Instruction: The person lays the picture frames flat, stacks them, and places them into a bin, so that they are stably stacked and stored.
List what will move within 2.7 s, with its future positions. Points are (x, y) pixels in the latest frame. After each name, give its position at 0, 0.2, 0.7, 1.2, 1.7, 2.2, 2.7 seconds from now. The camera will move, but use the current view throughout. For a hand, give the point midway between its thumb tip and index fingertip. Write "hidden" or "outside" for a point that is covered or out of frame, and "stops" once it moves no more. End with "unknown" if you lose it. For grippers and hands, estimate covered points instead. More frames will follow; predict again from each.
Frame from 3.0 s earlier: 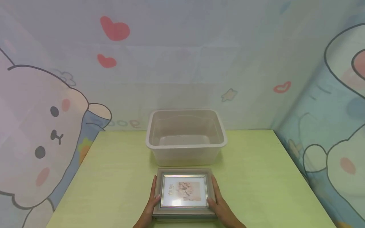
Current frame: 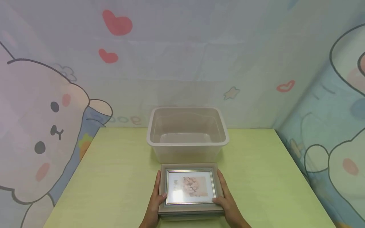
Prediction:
stack of gray picture frames: (190, 190) (191, 189) (191, 182) (190, 173) (190, 159) (190, 150) (191, 142)
left hand: (164, 176) (163, 173) (163, 167) (161, 159) (160, 147) (161, 139) (159, 130)
right hand: (213, 179) (213, 177) (214, 171) (213, 161) (214, 147) (215, 138) (217, 130)

